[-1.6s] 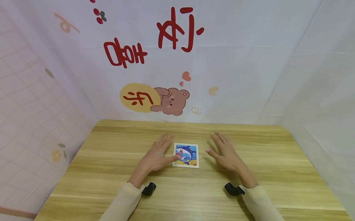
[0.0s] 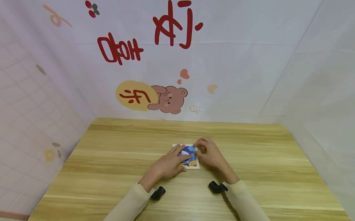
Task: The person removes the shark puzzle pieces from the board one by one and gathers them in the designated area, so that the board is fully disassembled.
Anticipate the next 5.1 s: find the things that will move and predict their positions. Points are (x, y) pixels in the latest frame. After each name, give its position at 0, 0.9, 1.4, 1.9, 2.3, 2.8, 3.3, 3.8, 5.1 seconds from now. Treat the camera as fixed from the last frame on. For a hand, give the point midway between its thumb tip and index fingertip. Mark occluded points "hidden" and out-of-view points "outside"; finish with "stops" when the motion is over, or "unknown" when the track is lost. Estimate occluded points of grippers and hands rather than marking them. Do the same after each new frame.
light blue corner puzzle piece: (192, 149) (192, 148) (192, 148) (194, 149) (199, 149) (211, 143) (223, 140) (235, 140) (241, 142)
right hand: (194, 151) (193, 149) (194, 149) (196, 149) (200, 147) (213, 142) (226, 139) (238, 138) (243, 140)

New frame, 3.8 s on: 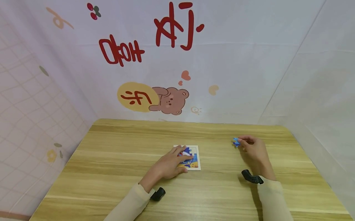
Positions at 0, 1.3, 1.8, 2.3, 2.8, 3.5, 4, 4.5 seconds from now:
light blue corner puzzle piece: (236, 142) (242, 144) stops
right hand: (240, 140) (245, 142) (245, 140) (238, 138) (221, 140) (201, 147) (195, 153) (193, 153)

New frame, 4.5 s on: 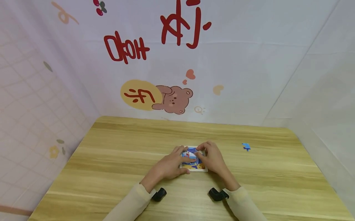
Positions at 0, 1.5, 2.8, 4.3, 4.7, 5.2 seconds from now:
dark blue shark-fin puzzle piece: (193, 150) (216, 142) (234, 145) stops
right hand: (196, 153) (221, 142) (239, 145) (241, 144) (236, 141) (217, 144)

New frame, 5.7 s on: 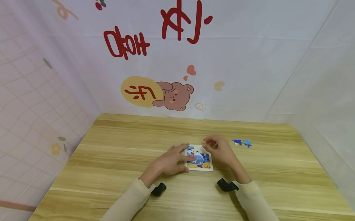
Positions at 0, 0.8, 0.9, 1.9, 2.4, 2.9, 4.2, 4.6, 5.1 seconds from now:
blue and white corner puzzle piece: (190, 150) (190, 150) (190, 150) (190, 149) (192, 148) (200, 142) (226, 140) stops
right hand: (204, 145) (193, 154) (193, 154) (193, 154) (193, 151) (202, 146) (230, 138) (230, 139) (229, 142)

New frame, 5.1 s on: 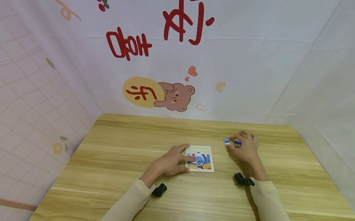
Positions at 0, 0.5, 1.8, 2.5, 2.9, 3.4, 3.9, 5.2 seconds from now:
white shark puzzle board: (200, 159) (200, 159) (193, 157) stops
blue shark-body edge puzzle piece: (207, 159) (207, 159) (207, 159) (200, 156) (199, 156) (202, 154) (223, 147) (250, 155)
right hand: (230, 143) (230, 144) (202, 148) (201, 158) (202, 157) (206, 153) (228, 147) (255, 153)

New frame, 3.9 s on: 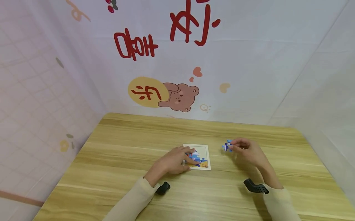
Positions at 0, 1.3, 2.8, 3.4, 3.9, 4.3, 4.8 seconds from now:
blue shark-body edge puzzle piece: (227, 147) (254, 155) stops
right hand: (231, 147) (259, 154) (248, 148) (227, 152) (212, 152) (203, 154) (201, 157)

